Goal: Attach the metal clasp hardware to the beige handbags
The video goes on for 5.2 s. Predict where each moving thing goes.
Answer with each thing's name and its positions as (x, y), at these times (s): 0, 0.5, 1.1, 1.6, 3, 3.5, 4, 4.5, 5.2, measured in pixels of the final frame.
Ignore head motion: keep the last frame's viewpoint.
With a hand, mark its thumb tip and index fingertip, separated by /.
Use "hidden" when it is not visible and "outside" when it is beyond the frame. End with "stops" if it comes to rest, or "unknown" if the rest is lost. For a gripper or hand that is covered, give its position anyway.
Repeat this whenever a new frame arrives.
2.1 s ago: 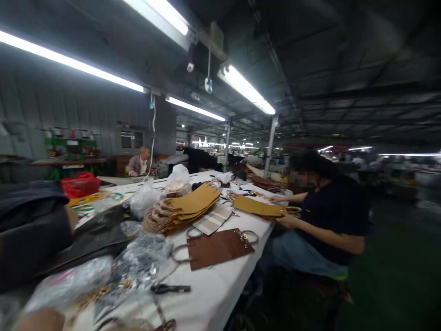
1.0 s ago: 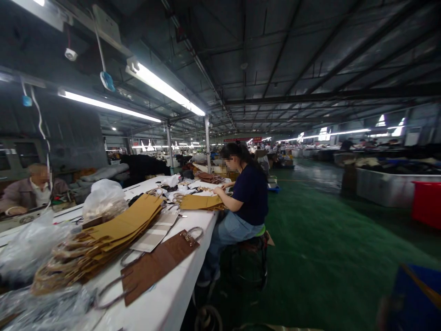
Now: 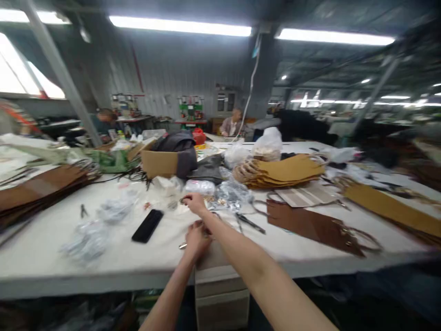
small metal clasp: hidden hidden (182, 203) (181, 204) (195, 198) (215, 237) stops
right hand: (185, 194)/(186, 195) (181, 202)/(179, 203) (184, 202)/(183, 201) (180, 202)/(179, 200) (196, 199)/(193, 199) (220, 236)/(217, 236) stops

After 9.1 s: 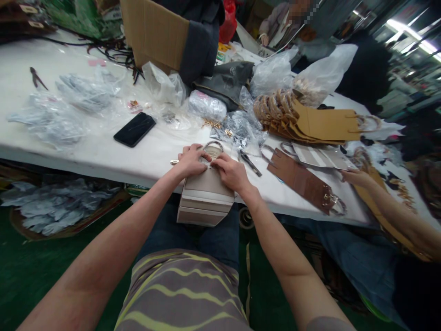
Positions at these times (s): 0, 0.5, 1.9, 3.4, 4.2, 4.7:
left hand: (206, 168)/(210, 161) (208, 166)/(210, 161) (206, 166)/(209, 161) (207, 166)/(209, 155) (204, 166)/(208, 154) (205, 165)/(201, 162)

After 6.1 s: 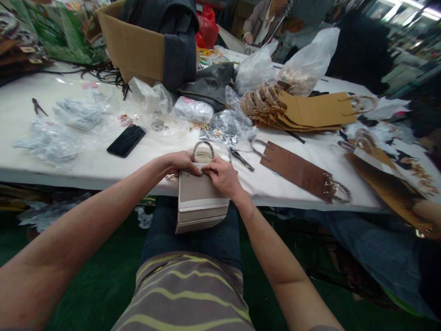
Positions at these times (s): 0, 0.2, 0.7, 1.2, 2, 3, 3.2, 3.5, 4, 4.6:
right hand: (206, 170)/(201, 171) (210, 170)/(201, 169) (209, 171)/(206, 163) (208, 171)/(207, 170) stops

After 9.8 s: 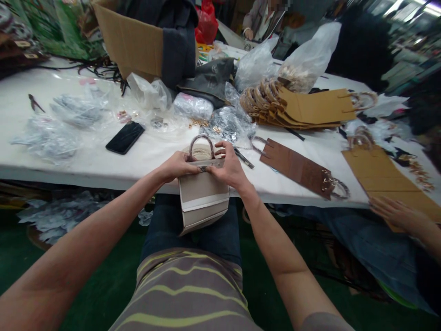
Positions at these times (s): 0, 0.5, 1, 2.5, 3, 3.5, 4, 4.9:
black metal pliers: (243, 158) (243, 158) (243, 158) (243, 158) (233, 146) (238, 149) (250, 155) (202, 150)
left hand: (202, 172)/(202, 169) (208, 174)/(208, 170) (208, 178)/(209, 172) (198, 165)/(193, 161) (197, 166)/(190, 154) (197, 167)/(191, 154) (197, 167)/(193, 153) (198, 166)/(195, 156)
right hand: (209, 168)/(214, 142) (216, 172)/(211, 163) (213, 176)/(208, 164) (208, 163)/(206, 153) (221, 148)/(224, 144) (232, 153)/(236, 150) (250, 126)/(255, 146) (197, 126)/(202, 148)

